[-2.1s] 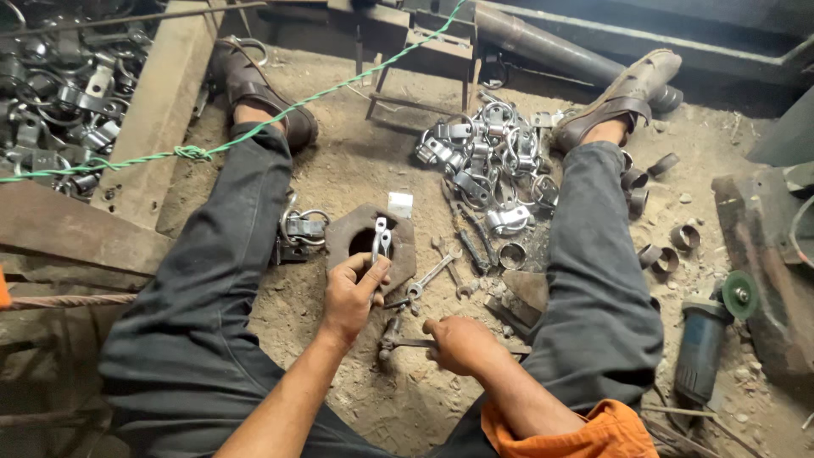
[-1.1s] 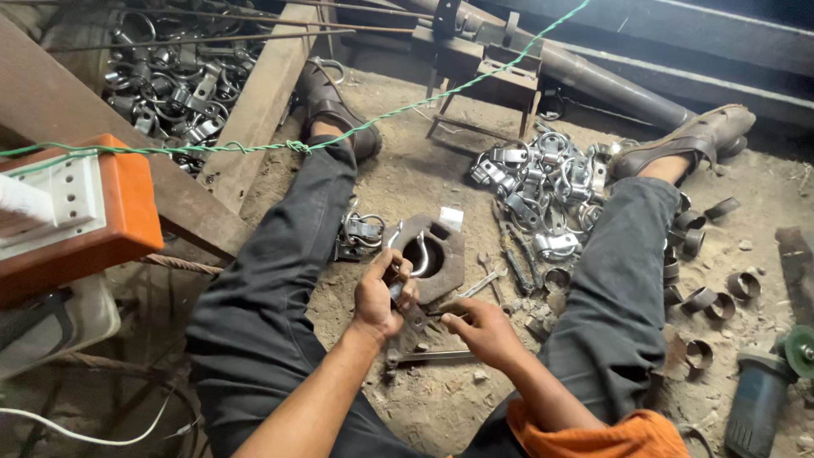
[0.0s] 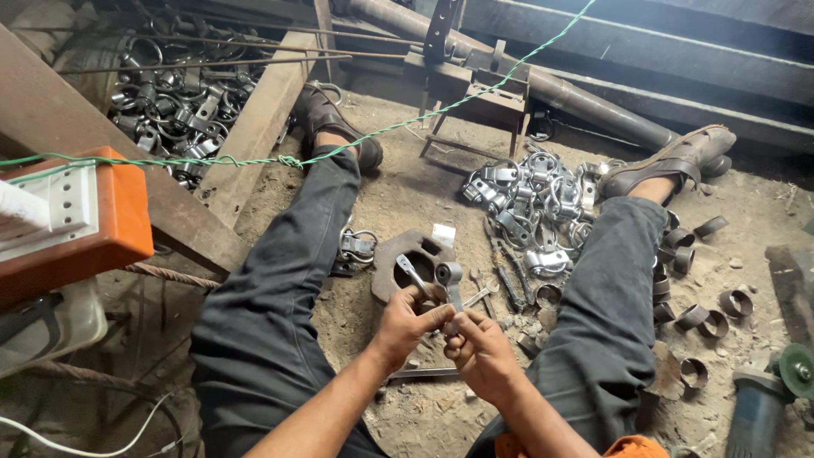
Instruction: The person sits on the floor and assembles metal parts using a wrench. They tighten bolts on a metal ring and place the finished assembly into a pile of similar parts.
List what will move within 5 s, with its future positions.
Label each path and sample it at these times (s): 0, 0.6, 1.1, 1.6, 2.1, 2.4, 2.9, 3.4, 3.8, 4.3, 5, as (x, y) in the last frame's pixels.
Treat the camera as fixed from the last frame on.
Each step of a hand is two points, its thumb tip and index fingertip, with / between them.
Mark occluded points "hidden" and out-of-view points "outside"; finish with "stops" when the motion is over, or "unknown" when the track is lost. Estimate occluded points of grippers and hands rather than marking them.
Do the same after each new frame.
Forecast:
shiny steel ring clamp: (413, 275) (407, 277) (389, 268) (405, 265) (411, 279) (401, 278) (402, 282) (404, 283) (405, 282) (362, 257) (403, 300)
flat metal bracket with round bearing: (450, 285) (439, 284) (418, 281) (427, 284) (421, 288) (413, 289) (417, 290) (418, 293) (418, 293) (377, 245) (448, 319)
metal-handled hammer: (420, 374) (420, 374) (420, 374) (420, 374) (410, 381) (408, 381) (483, 293) (453, 309) (455, 311) (421, 336) (421, 384)
left hand: (450, 308)/(448, 299) (437, 299)/(443, 295) (414, 287)/(418, 283) (423, 291)/(418, 285) (408, 296)/(407, 291) (404, 299)/(398, 293) (402, 304)/(397, 293) (401, 298)/(399, 293) (402, 299)/(400, 293) (373, 261)/(374, 262) (439, 314)/(440, 323)
right hand: (459, 315)/(451, 314) (437, 326)/(444, 298) (435, 368)/(438, 350) (434, 373)/(434, 364) (433, 367)/(431, 360) (430, 371)/(433, 365) (484, 317)/(476, 295) (457, 330)/(452, 321) (462, 332)/(456, 322) (425, 354)/(429, 333) (447, 309)/(447, 293)

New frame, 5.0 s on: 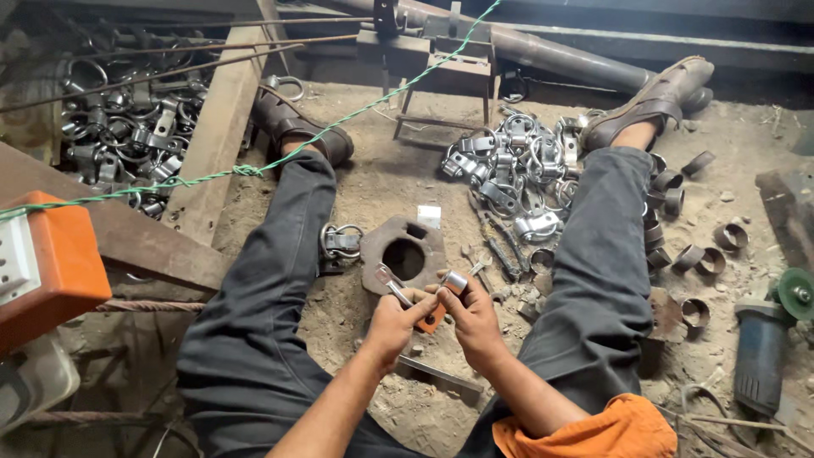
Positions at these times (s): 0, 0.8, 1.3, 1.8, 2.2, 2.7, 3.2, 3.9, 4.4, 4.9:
shiny steel ring clamp: (396, 289) (409, 270) (409, 277) (428, 310) (425, 313) (418, 313) (409, 313) hidden hidden hidden
flat metal bracket with round bearing: (444, 300) (457, 297) (454, 286) (445, 281) (442, 288) (401, 274) (384, 272) (375, 273) (384, 284) (385, 283)
metal-handled hammer: (426, 371) (426, 371) (426, 371) (426, 371) (426, 371) (426, 371) (392, 365) (437, 284) (414, 299) (427, 284)
left hand: (434, 297)/(437, 306) (408, 278)/(402, 271) (407, 282)/(411, 270) (450, 325)/(437, 316) (432, 319)/(436, 324) (403, 287)/(408, 309) (383, 274)/(392, 299) (379, 288)/(371, 298) (385, 301)/(373, 310) (384, 303)/(373, 313)
right hand: (440, 292)/(439, 275) (448, 290)/(448, 262) (442, 298)/(446, 265) (455, 283)/(439, 268) (438, 300)/(444, 275) (421, 348)/(431, 345) (420, 360)/(423, 360) (467, 307)/(470, 328) (438, 314)/(431, 327) (448, 309)/(438, 318)

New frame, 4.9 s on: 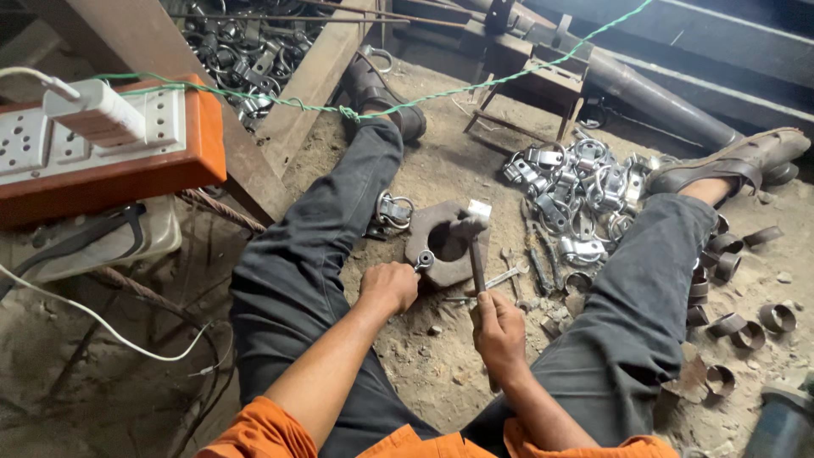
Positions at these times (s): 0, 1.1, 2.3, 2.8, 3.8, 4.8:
shiny steel ring clamp: hidden (432, 275) (441, 293) (451, 270) (415, 245) (442, 258)
flat metal bracket with round bearing: (424, 261) (407, 230) (426, 283) (445, 299) (429, 274) (423, 288)
metal-handled hammer: (477, 262) (415, 349) (427, 361) stops
steel bolt: hidden hidden hidden hidden (523, 273) (467, 293)
left hand: (418, 279)/(404, 285) (408, 230)/(413, 257) (430, 252)/(439, 271) (437, 265)/(460, 280) (430, 238)/(434, 250) (435, 250)/(441, 262)
right hand: (480, 299)/(468, 305) (436, 365)/(442, 362) (465, 310)/(476, 267) (463, 288)/(463, 284) (521, 276)/(519, 267) (477, 303)/(470, 295)

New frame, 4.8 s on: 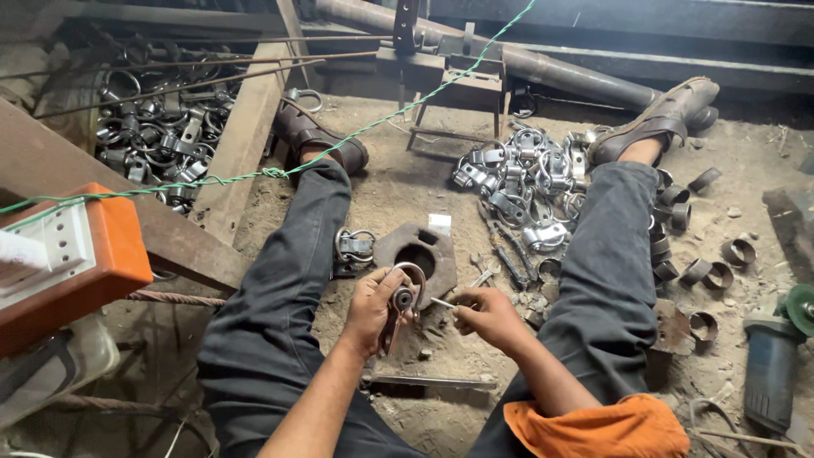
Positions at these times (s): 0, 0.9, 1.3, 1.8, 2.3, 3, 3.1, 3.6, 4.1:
shiny steel ring clamp: (408, 279) (401, 270) (407, 267) (407, 270) (409, 274) (409, 271) (409, 271) (412, 280) (406, 262)
flat metal bracket with round bearing: (397, 313) (414, 308) (435, 314) (440, 316) (446, 317) (430, 294) (430, 295) (436, 288) (423, 299)
steel bolt: (444, 303) (435, 292) (442, 286) (449, 283) (445, 280) (448, 301) (449, 302) (441, 282) (424, 287)
left hand: (399, 272)/(408, 282) (414, 282)/(406, 267) (422, 294)/(419, 279) (423, 299)/(419, 285) (428, 302)/(421, 291) (413, 279)/(420, 284) (418, 280)/(422, 282) (427, 283)/(420, 300) (396, 267)/(409, 285)
right hand: (456, 310)/(448, 303) (457, 290)/(447, 286) (462, 284)/(453, 279) (466, 283)/(468, 273) (444, 293)/(456, 268) (439, 311)/(440, 281) (438, 312)/(438, 284) (447, 299)/(437, 285) (437, 300)/(420, 306)

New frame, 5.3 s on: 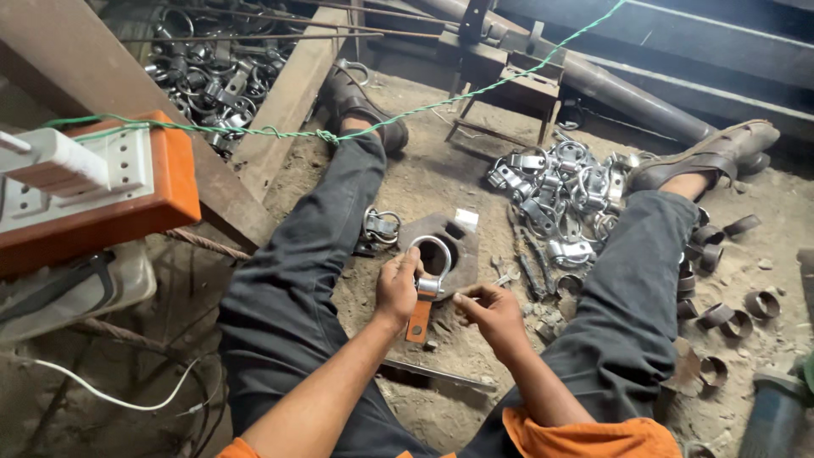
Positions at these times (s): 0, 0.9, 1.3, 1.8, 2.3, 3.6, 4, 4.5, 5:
shiny steel ring clamp: (430, 257) (432, 264) (434, 264) (434, 263) (433, 262) (440, 268) (434, 275) stops
small steel nut: (459, 298) (446, 294) (446, 296) (448, 297) (446, 295) (451, 301) (444, 309) stops
right hand: (457, 298)/(456, 296) (451, 300)/(449, 290) (452, 296)/(448, 302) (471, 286)/(452, 300) (469, 293)/(442, 321) (455, 296)/(449, 311) (446, 306)/(444, 317) (449, 299)/(448, 320) (460, 295)/(466, 298)

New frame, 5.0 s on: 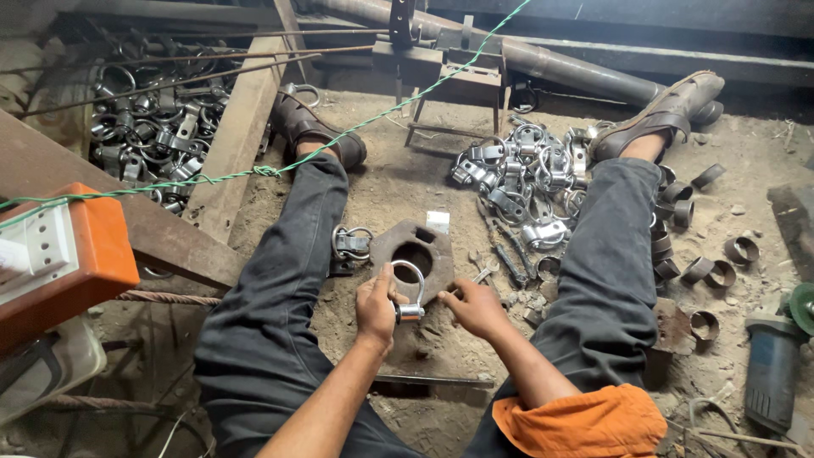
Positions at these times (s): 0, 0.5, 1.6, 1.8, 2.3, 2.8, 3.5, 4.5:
shiny steel ring clamp: (404, 281) (403, 278) (404, 277) (400, 277) (398, 254) (399, 247) (417, 256) (393, 246)
flat metal bracket with round bearing: (410, 314) (410, 311) (408, 311) (403, 310) (406, 293) (411, 288) (416, 304) (402, 281)
small steel nut: (422, 312) (422, 310) (422, 307) (418, 305) (415, 276) (418, 270) (429, 287) (415, 274)
silver combination wrench: (481, 277) (463, 292) (466, 296) (466, 295) (471, 279) (443, 307) (434, 308) (424, 300)
left hand: (384, 264)/(389, 292) (383, 263)/(388, 289) (379, 263)/(386, 288) (374, 262)/(380, 287) (370, 247)/(381, 268) (374, 241)/(385, 264) (396, 243)/(398, 269) (364, 241)/(381, 270)
right hand: (441, 295)/(449, 296) (466, 290)/(474, 273) (486, 286)/(478, 284) (491, 284)/(489, 285) (490, 273)/(485, 262) (534, 278)/(476, 291) (458, 310)/(450, 295) (453, 296)/(448, 318)

